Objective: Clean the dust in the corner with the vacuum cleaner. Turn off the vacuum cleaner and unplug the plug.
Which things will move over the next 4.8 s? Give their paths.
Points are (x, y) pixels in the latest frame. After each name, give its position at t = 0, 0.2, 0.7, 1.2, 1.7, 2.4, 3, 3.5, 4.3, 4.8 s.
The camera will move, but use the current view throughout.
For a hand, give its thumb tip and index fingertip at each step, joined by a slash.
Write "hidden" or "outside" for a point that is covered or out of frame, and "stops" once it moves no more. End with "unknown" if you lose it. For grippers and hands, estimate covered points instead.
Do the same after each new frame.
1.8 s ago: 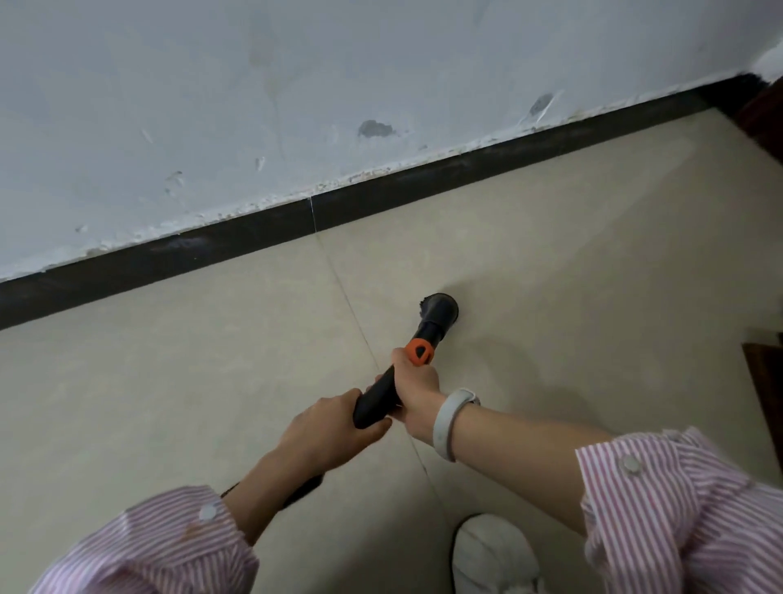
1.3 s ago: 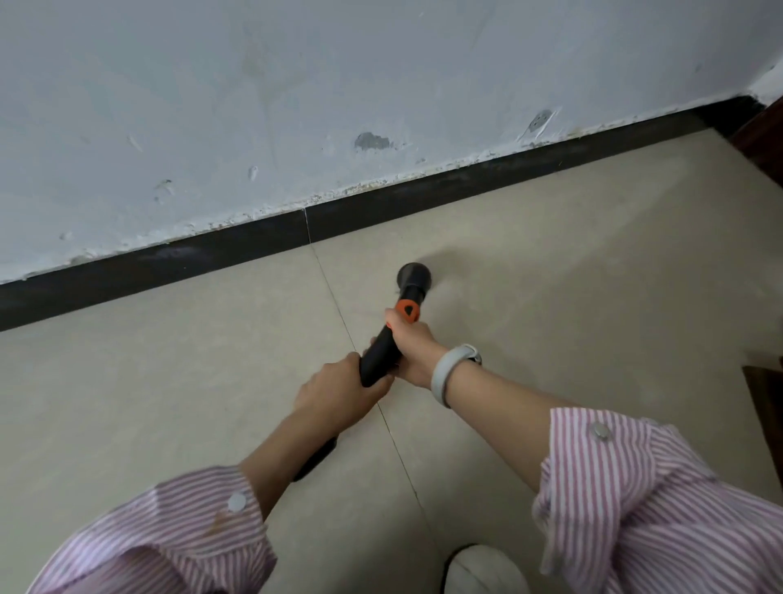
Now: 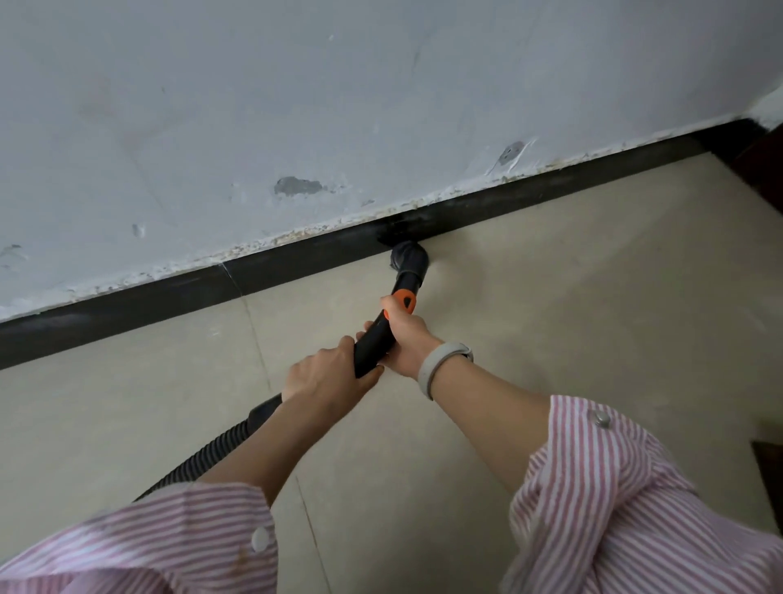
black vacuum hose and wand with orange collar: (395, 314) (400, 323) (288, 381) (377, 433) outside outside outside outside hidden hidden
left hand: (377, 361)/(351, 353) (387, 376)/(359, 368) (267, 455)/(240, 456) (352, 515)/(326, 497) outside outside outside outside unknown
right hand: (373, 304)/(374, 319) (380, 313)/(381, 328) (259, 372)/(267, 390) (352, 418)/(357, 436) outside outside outside outside unknown

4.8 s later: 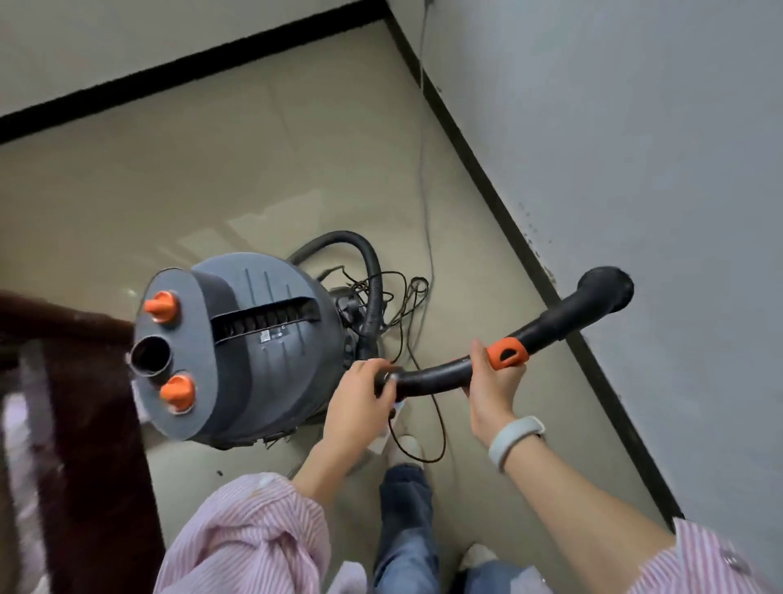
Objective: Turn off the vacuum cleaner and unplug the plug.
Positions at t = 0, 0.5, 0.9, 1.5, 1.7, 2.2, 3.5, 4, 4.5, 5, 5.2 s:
black vacuum hose and wand with orange collar: (495, 358) (312, 309) (256, 324) (259, 320) (257, 319) (249, 316) (250, 319) (291, 325) (350, 269) (341, 218) (321, 231)
left hand: (387, 376)/(386, 361) (189, 422)/(179, 422) (178, 398)/(147, 381) (187, 393)/(182, 387) (188, 392)/(184, 392) (159, 334)/(141, 311) (190, 402)/(184, 386) (191, 391)/(188, 382) (272, 379)/(274, 361) (365, 360)/(327, 326) (374, 346)/(327, 317)
right hand: (469, 341)/(495, 342) (288, 327)/(310, 309) (244, 339)/(265, 320) (245, 334)/(267, 320) (245, 334)/(266, 320) (236, 330)/(260, 316) (239, 333)/(260, 318) (270, 339)/(296, 323) (322, 274)/(345, 270) (317, 210)/(334, 222) (310, 218)/(316, 229)

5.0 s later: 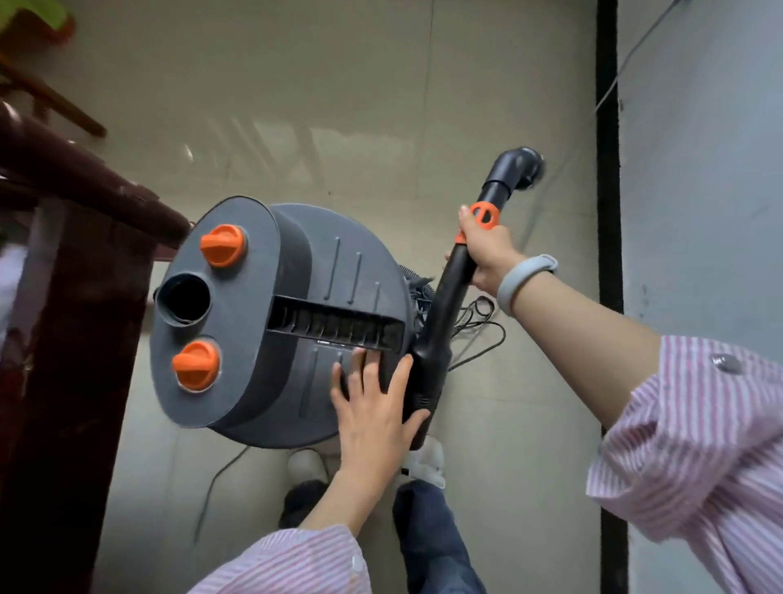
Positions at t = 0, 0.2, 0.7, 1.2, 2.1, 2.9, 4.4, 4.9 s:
black vacuum hose and wand with orange collar: (475, 229) (444, 233) (470, 237) (474, 212) (441, 249) (429, 242) (438, 280) (435, 281)
left hand: (421, 415)/(399, 357) (438, 403)/(404, 346) (430, 394)/(401, 351) (432, 385)/(431, 324) (411, 367)/(418, 318) (440, 333)/(428, 293) (437, 343)/(451, 295) (403, 362)/(419, 313)
right hand: (454, 207)/(462, 227) (441, 212)/(439, 227) (447, 242)/(446, 266) (459, 208)/(456, 225) (426, 376)/(436, 358) (432, 370)/(440, 345) (409, 380)/(408, 370) (399, 426)/(413, 386)

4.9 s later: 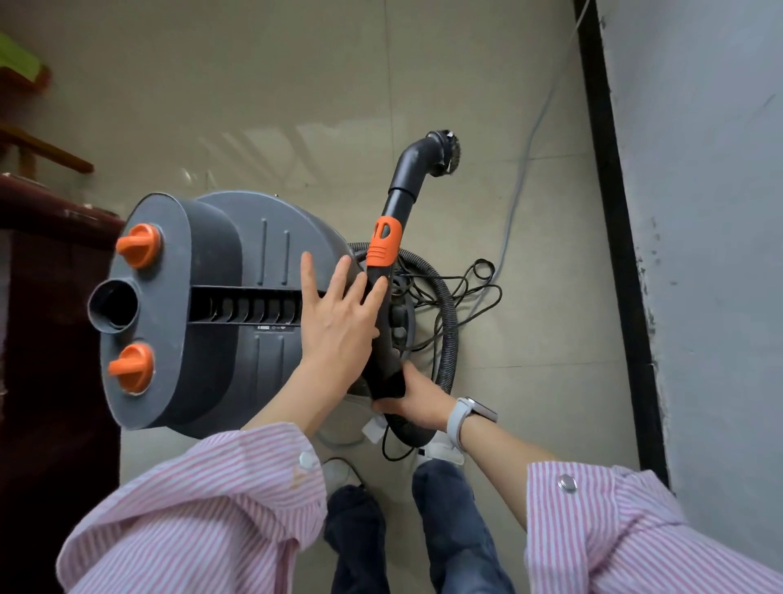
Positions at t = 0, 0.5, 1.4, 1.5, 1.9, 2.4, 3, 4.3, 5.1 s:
black vacuum hose and wand with orange collar: (383, 249) (398, 188) (372, 181) (381, 203) (397, 181) (395, 228) (367, 234) (371, 222) (385, 231)
black power cord with plug: (475, 288) (475, 288) (475, 288) (475, 288) (475, 288) (475, 288) (475, 288) (452, 306) (485, 320)
left hand: (359, 337)/(366, 284) (388, 362)/(368, 340) (362, 320)/(363, 311) (329, 318)/(329, 298) (346, 335)/(327, 299) (381, 346)/(359, 277) (371, 327)/(366, 273) (357, 327)/(356, 282) (402, 348)/(405, 325)
right hand: (368, 404)/(386, 362) (372, 208)/(371, 229) (381, 262)/(382, 252) (379, 269)/(375, 264) (375, 223)/(370, 220) (416, 267)/(417, 251) (379, 342)/(387, 338) (460, 309)/(452, 303) (528, 342)/(521, 347)

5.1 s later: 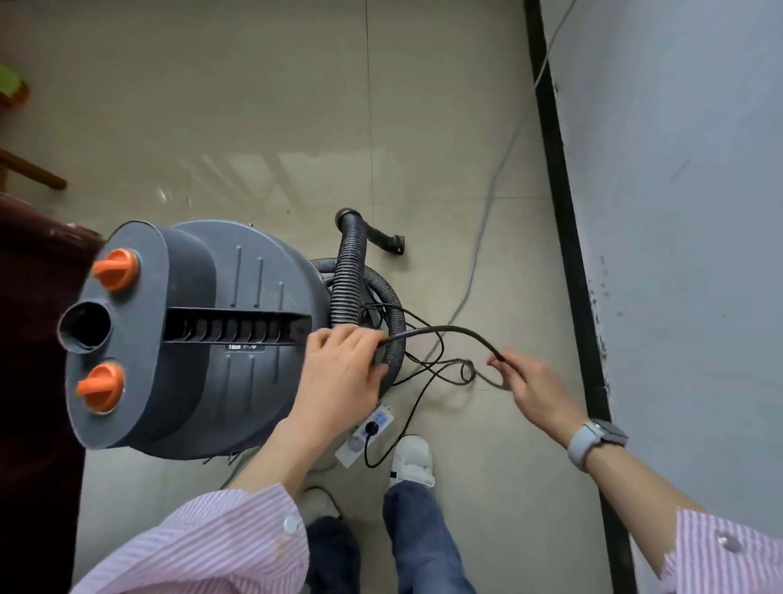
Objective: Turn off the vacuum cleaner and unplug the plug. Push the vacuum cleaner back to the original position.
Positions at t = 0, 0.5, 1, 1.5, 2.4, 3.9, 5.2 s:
black power cord with plug: (455, 343) (414, 506) (422, 437) (404, 420) (393, 410) outside (395, 283)
left hand: (381, 367)/(384, 346) (321, 510)/(324, 513) (352, 491)/(345, 476) (374, 436)/(372, 419) (382, 425)/(375, 421) outside (287, 303)/(291, 308)
right hand: (493, 362)/(487, 368) (468, 526)/(474, 529) (445, 432)/(446, 429) (406, 420)/(406, 411) (393, 424)/(384, 407) (492, 563)/(491, 578) (420, 178)/(417, 169)

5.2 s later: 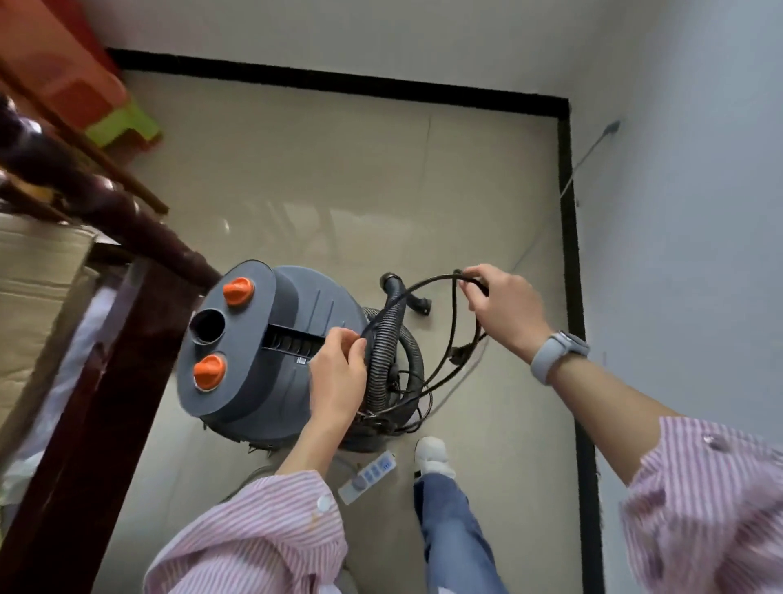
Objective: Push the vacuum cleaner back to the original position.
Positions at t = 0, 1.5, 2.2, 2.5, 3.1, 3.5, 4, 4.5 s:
black vacuum hose and wand with orange collar: (390, 321) (394, 298) (367, 295) stops
gray canister vacuum cleaner: (275, 355) (262, 400) (303, 369) (313, 348) (322, 299) (329, 263) (338, 238) (337, 213)
black power cord with plug: (434, 337) (376, 364) stops
left hand: (360, 337)/(361, 340) (338, 317)/(339, 311) (261, 391)/(257, 341) (253, 384)/(262, 322) (300, 280)/(293, 234) (323, 211)/(304, 182) (313, 169)/(291, 136) (287, 117)/(269, 100)
right hand: (462, 274)/(460, 266) (379, 337)/(367, 332) (326, 363)/(328, 333) (332, 339)/(330, 310) (356, 241)/(351, 223) (360, 184)/(351, 167) (344, 116)/(312, 98) (306, 115)/(316, 95)

